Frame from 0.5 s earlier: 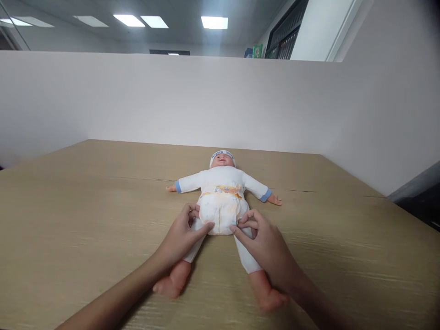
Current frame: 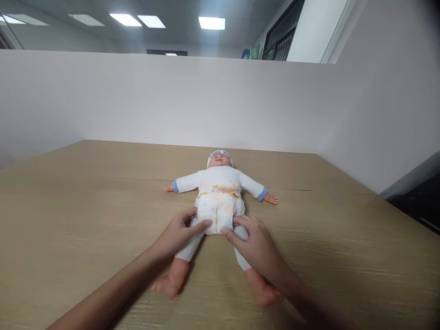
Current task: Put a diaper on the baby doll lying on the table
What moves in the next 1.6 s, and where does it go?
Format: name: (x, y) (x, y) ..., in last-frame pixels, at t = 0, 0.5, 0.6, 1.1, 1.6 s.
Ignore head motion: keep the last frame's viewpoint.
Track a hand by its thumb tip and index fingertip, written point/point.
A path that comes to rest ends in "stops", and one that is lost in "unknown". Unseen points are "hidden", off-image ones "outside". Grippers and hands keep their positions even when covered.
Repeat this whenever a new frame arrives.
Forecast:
left hand: (213, 221)/(212, 217) (209, 211)/(205, 221) (209, 212)/(202, 222) (196, 202)/(191, 206) (192, 197)/(191, 203)
right hand: (226, 227)/(228, 230) (228, 221)/(235, 230) (228, 222)/(236, 231) (243, 208)/(245, 216) (255, 196)/(257, 205)

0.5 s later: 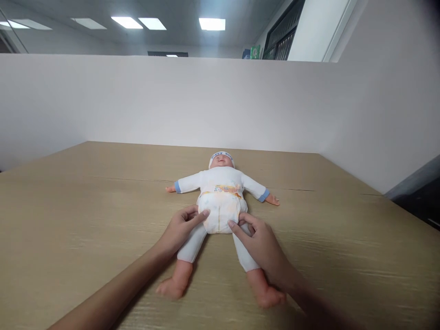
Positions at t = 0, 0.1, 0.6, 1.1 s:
left hand: (210, 212)/(206, 222) (211, 212)/(203, 222) (197, 202)/(193, 207) (193, 198)/(192, 204)
right hand: (230, 221)/(237, 231) (230, 222)/(238, 232) (244, 208)/(247, 216) (257, 196)/(259, 205)

